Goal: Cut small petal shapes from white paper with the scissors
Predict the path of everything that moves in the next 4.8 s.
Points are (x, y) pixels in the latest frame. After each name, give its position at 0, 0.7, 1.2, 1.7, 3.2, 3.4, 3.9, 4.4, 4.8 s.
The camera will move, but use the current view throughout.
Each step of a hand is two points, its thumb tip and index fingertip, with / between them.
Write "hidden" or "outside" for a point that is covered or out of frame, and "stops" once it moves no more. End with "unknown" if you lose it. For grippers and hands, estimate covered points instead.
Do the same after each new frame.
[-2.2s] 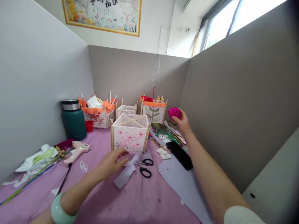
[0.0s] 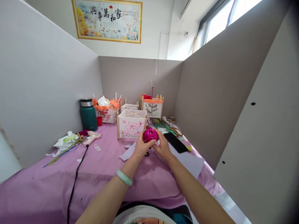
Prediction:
magenta paper flower: (150, 136) (150, 136) (151, 136) (157, 135) (150, 142) stops
left hand: (157, 140)/(149, 130) (156, 141)/(148, 128) (156, 140)/(148, 128) (156, 141)/(149, 128) (150, 136)/(151, 138) (151, 135)/(152, 138) (152, 134)/(152, 136) (152, 133)/(153, 135) (153, 141)/(153, 133)
right hand: (150, 142)/(153, 128) (149, 144)/(153, 129) (148, 145)/(153, 129) (164, 129)/(153, 132) (149, 144)/(149, 135) (148, 146)/(149, 134) (149, 145)/(149, 135) (149, 144)/(150, 133) (152, 141)/(150, 132)

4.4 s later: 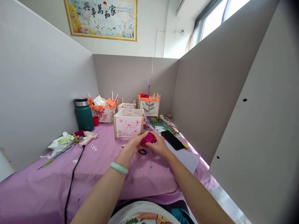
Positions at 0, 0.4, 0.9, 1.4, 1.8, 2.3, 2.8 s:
left hand: (148, 131)/(150, 133) (150, 139)/(150, 131) (149, 143)/(150, 132) (150, 143)/(150, 134) (150, 139)/(149, 131) (151, 140)/(149, 128) (149, 136)/(147, 132)

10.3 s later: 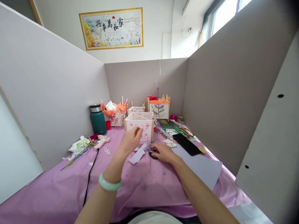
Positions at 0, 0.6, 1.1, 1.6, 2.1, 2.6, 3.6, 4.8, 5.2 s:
black-handled scissors: (151, 152) (155, 152) (161, 143) (161, 137) (155, 141) (155, 146) (153, 147) (152, 150) (152, 150)
white paper strip: (139, 154) (141, 152) (137, 147) (139, 149) (139, 142) (133, 144) (136, 145) (139, 149) (140, 150)
left hand: (141, 132)/(142, 135) (144, 142)/(141, 143) (141, 140)/(140, 139) (143, 146)/(142, 143) (141, 140)/(139, 143) (133, 135)/(133, 139) (138, 138)/(136, 138) (144, 144)/(142, 143) (145, 145)/(143, 144)
right hand: (151, 150)/(153, 149) (159, 156)/(156, 151) (162, 148)/(162, 146) (161, 143)/(158, 135) (156, 146)/(152, 143) (153, 149)/(151, 146) (152, 152)/(150, 150) (150, 157)/(148, 152) (150, 156)/(148, 152)

